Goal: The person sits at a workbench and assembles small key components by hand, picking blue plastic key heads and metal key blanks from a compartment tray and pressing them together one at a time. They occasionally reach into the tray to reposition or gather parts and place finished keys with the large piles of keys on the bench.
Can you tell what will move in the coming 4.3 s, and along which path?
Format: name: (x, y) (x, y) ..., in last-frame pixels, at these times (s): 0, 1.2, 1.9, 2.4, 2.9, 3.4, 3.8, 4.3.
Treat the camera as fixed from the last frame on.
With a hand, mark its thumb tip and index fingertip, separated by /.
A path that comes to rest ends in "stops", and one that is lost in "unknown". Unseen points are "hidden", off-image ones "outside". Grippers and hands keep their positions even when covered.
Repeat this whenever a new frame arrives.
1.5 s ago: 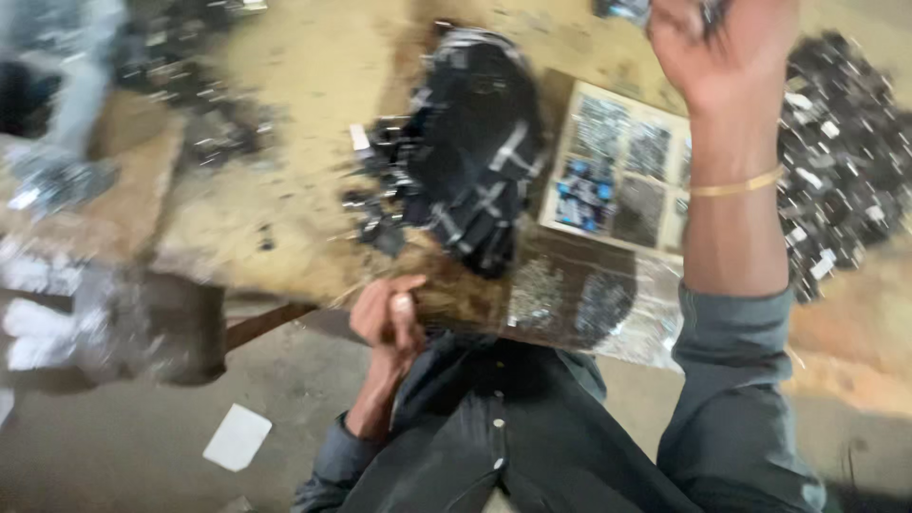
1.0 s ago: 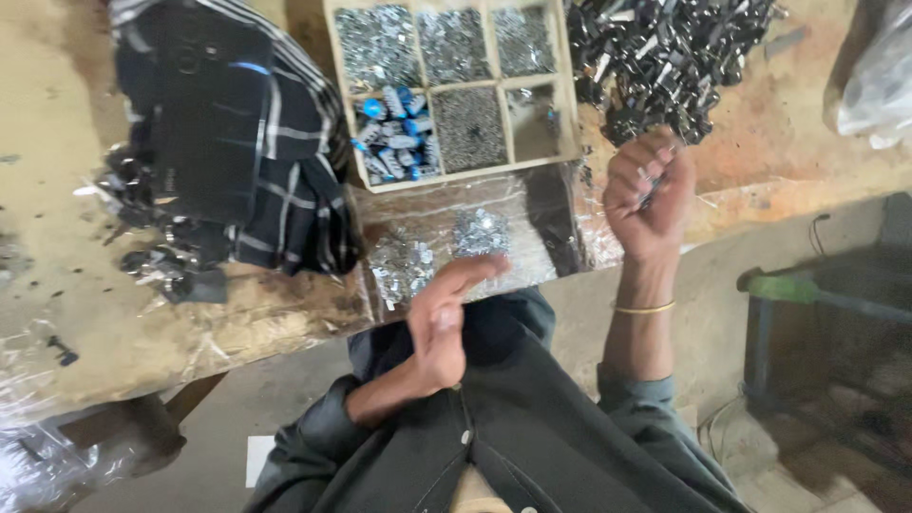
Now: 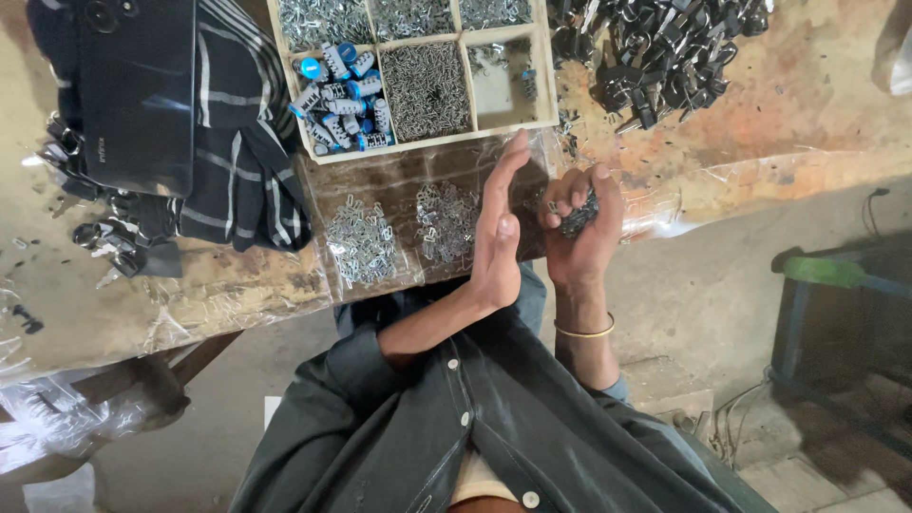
handful of small silver metal wafers: (577, 218) (531, 222) (547, 204) (534, 212) stops
left hand: (505, 222)/(522, 155) (499, 227)/(527, 150) (524, 232)/(543, 167) (510, 241)/(542, 167) (378, 328)/(419, 255) (250, 350)/(286, 272) (211, 341)/(244, 261) (211, 343)/(245, 264)
right hand: (604, 168)/(583, 201) (583, 182)/(555, 203) (589, 212)/(573, 214) (616, 199)/(602, 187) (599, 147)/(579, 124) (623, 142)/(600, 104) (627, 201)/(605, 185) (525, 252)/(535, 238)

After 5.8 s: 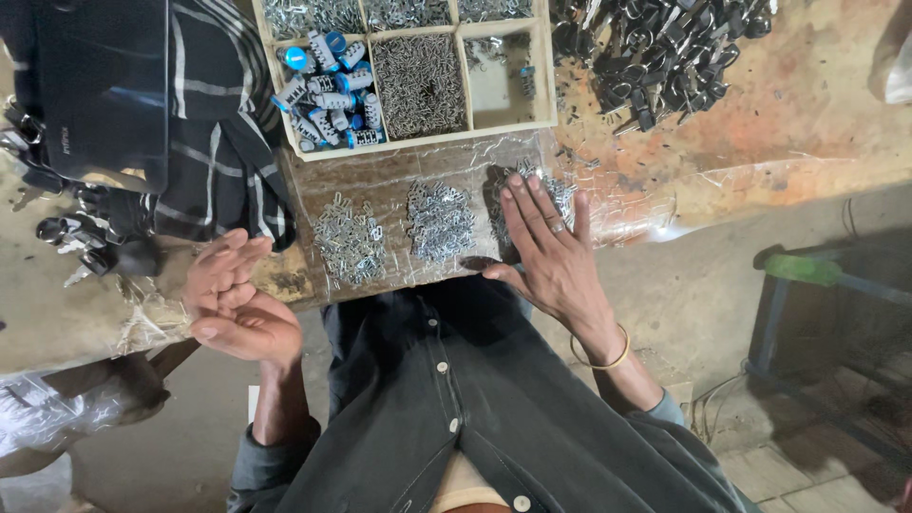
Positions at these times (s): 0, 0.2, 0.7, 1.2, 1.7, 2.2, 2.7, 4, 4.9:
silver lock cylinder with blue cap: (527, 81) (527, 81) (527, 81) (527, 81) (527, 81) (527, 81) hidden (438, 39) (407, 91)
silver lock cylinder with blue cap: hidden hidden hidden hidden hidden hidden hidden (426, 51) (372, 145)
black-headed keys on a ring: hidden hidden hidden hidden hidden hidden (613, 67) hidden (496, 155)
left hand: (194, 326)/(228, 248) (197, 327)/(232, 248) (245, 348)/(254, 288) (241, 339)/(266, 277) (247, 323)/(283, 256) (375, 214)/(357, 178) (504, 84)/(515, 55) (454, 47)/(457, 28) (419, 110)/(416, 84)
right hand: (484, 271)/(510, 194) (488, 272)/(512, 194) (606, 282)/(595, 280) (517, 321)/(517, 326) (630, 184)/(639, 185) (572, 42)/(582, 28) (582, 63)/(588, 35) (510, 144)/(522, 131) (469, 78)/(468, 66)

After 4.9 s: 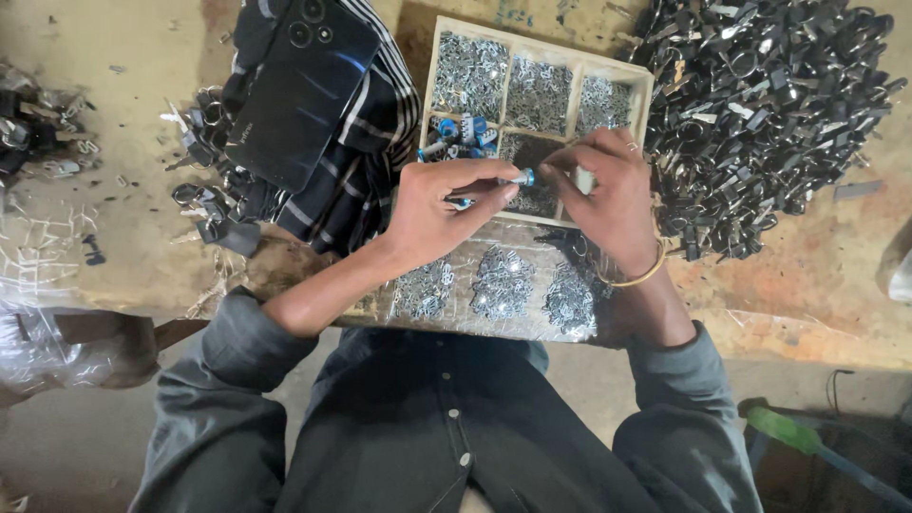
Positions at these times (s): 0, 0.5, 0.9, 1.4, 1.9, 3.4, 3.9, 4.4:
silver lock cylinder with blue cap: (459, 204) (468, 206) (463, 207) (465, 206) (461, 205) (440, 200) (446, 198) hidden
left hand: (507, 189)/(512, 168) (512, 190)/(518, 170) (512, 196)/(513, 172) (515, 199)/(512, 173) (512, 199)/(509, 173) (492, 188)/(491, 165) (499, 190)/(498, 163) (504, 184)/(505, 162)
right hand: (548, 174)/(551, 165) (546, 185)/(549, 175) (536, 187)/(536, 174) (550, 183)/(550, 162) (542, 180)/(546, 171) (566, 264)/(556, 225) outside (622, 335)/(641, 317)

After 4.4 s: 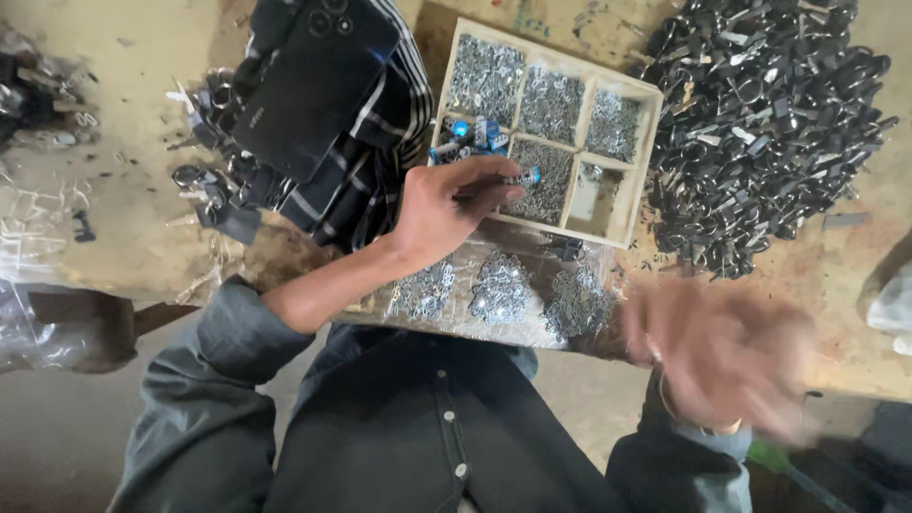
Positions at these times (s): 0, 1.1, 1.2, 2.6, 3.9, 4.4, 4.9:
silver lock cylinder with blue cap: (523, 178) (520, 188) (520, 189) (525, 194) (520, 198) (527, 192) (518, 197)
left hand: (507, 190)/(509, 169) (511, 204)/(507, 179) (512, 204)/(508, 178) (522, 212)/(516, 184) (518, 213)/(515, 188) (517, 209)/(514, 184) (502, 207)/(508, 185)
right hand: (622, 346)/(643, 328) (546, 186)/(558, 177) (542, 193)/(548, 182) (537, 198)/(541, 186) (532, 202)/(529, 193) (544, 209)/(545, 195) (545, 186)/(552, 182)

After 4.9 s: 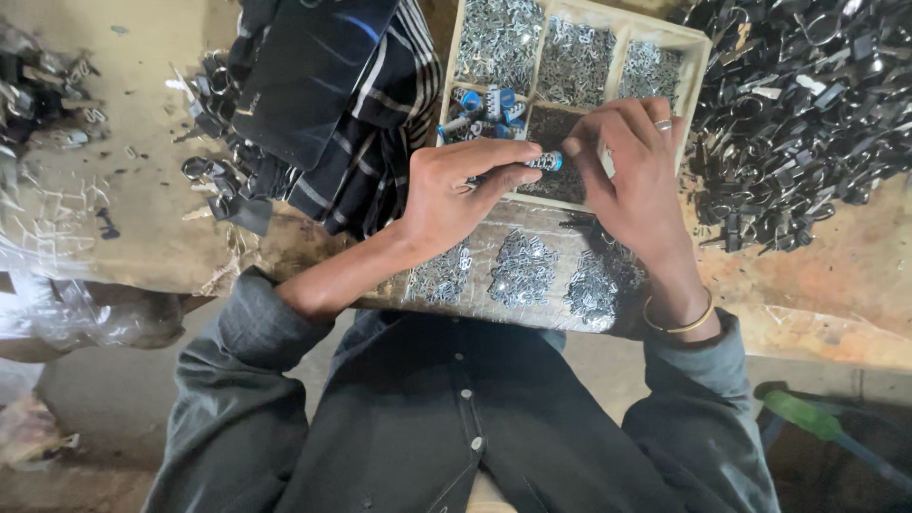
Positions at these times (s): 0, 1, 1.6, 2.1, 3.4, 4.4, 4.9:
silver lock cylinder with blue cap: (544, 161) (545, 159) (546, 163) (546, 163) (554, 164) (550, 143) (460, 217)
silver lock cylinder with blue cap: (467, 184) (473, 180) (479, 181) (486, 182) (490, 182) (471, 166) hidden
left hand: (527, 173)/(532, 148) (530, 171)/(529, 151) (531, 176)/(531, 154) (537, 179)/(535, 156) (543, 177)/(537, 159) (533, 158)/(528, 141) (448, 230)/(438, 212)
right hand: (575, 146)/(582, 141) (564, 166)/(565, 152) (564, 163)/(566, 149) (563, 165)/(564, 152) (570, 160)/(564, 148) (625, 246)/(624, 238) (463, 309)/(478, 279)

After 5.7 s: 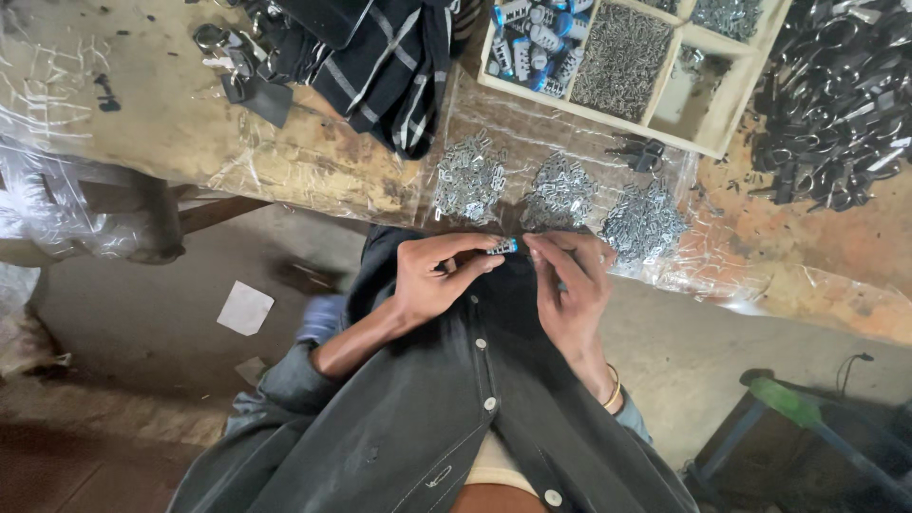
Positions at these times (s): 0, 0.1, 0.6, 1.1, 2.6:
left hand: (493, 260)/(490, 240) (496, 261)/(494, 241) (494, 262)/(495, 246) (481, 260)/(476, 243) (503, 273)/(501, 260)
right hand: (532, 251)/(531, 241) (529, 258)/(534, 243) (513, 267)/(520, 253) (510, 260)/(526, 233) (520, 274)/(531, 267)

